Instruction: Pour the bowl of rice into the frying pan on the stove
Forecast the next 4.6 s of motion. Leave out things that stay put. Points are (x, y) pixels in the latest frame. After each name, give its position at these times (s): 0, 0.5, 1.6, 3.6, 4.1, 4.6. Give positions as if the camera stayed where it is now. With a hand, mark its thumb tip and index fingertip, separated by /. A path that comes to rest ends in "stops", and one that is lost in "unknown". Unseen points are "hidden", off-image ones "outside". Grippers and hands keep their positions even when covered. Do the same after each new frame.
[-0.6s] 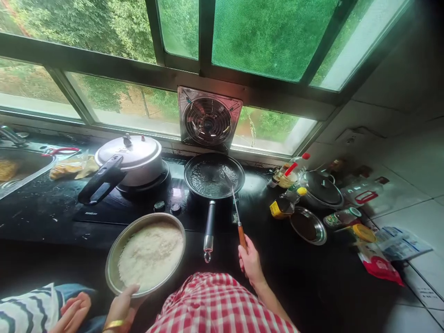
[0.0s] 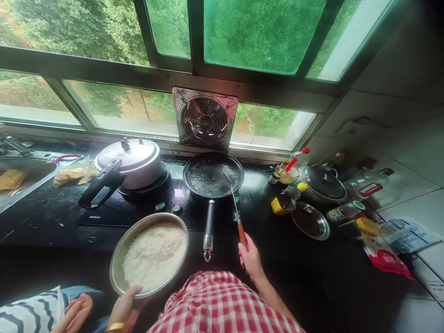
metal rice bowl: (149, 255) (150, 248) (147, 246) hidden (151, 225) (151, 226)

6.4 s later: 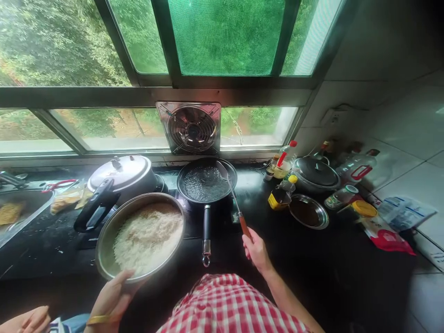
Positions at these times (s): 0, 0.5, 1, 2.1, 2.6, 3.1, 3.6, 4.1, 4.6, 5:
metal rice bowl: (141, 238) (168, 173) (193, 162) (199, 160) (198, 159) (198, 158) (203, 155) (202, 147) (194, 164) (201, 168)
metal spatula with wooden handle: (236, 203) (235, 205) (241, 189) (225, 189) (219, 187) (226, 185) (231, 187) (235, 182) (242, 188) (246, 189)
left hand: (137, 272)/(136, 253) (156, 193)/(153, 179) (184, 169)/(176, 157) (192, 166)/(183, 154) unknown
right hand: (244, 235)/(242, 227) (241, 233)/(239, 221) (254, 208)/(247, 202) (230, 199)/(225, 198) (225, 196)/(220, 194) (233, 193)/(227, 191) (239, 196)/(234, 194) (240, 197)/(236, 189) (249, 204)/(244, 195) (254, 206)/(249, 196)

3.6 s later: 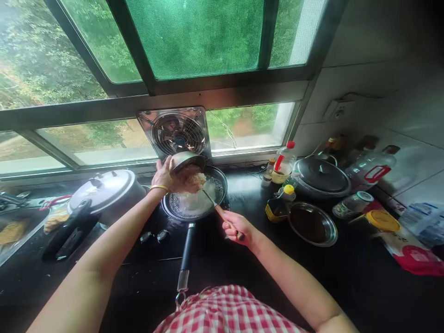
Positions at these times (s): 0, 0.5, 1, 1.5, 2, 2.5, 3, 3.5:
metal rice bowl: (186, 167) (182, 159) (176, 177) (185, 181) (187, 192) (184, 182) (181, 171) (181, 173)
metal spatula with wooden handle: (214, 204) (220, 198) (228, 204) (233, 205) (235, 203) (233, 200) (227, 207) (228, 207)
left hand: (180, 175)/(171, 156) (168, 170)/(164, 151) (161, 182)/(152, 167) (171, 184)/(165, 171) (170, 194)/(169, 195) unknown
right hand: (223, 215)/(218, 213) (226, 215)/(222, 205) (236, 224)/(231, 211) (241, 226)/(238, 212) (244, 226)/(241, 212) (243, 223)/(239, 209) (237, 229)/(233, 218) (238, 229)/(234, 217)

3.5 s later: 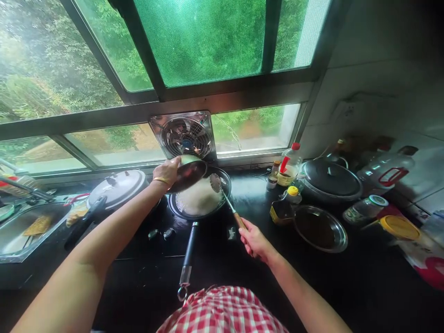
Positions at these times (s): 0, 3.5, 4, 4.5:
metal spatula with wooden handle: (231, 207) (233, 190) (219, 186) (224, 196)
right hand: (240, 228)/(236, 217) (248, 217)/(246, 200) (238, 212)/(234, 197) (241, 220)/(236, 205)

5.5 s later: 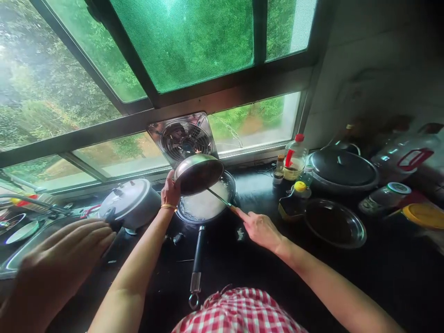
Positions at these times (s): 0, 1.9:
metal rice bowl: (198, 174) (194, 183)
left hand: (178, 180)/(171, 171) (177, 190)/(181, 193)
right hand: (248, 222)/(237, 209) (257, 232)/(250, 213)

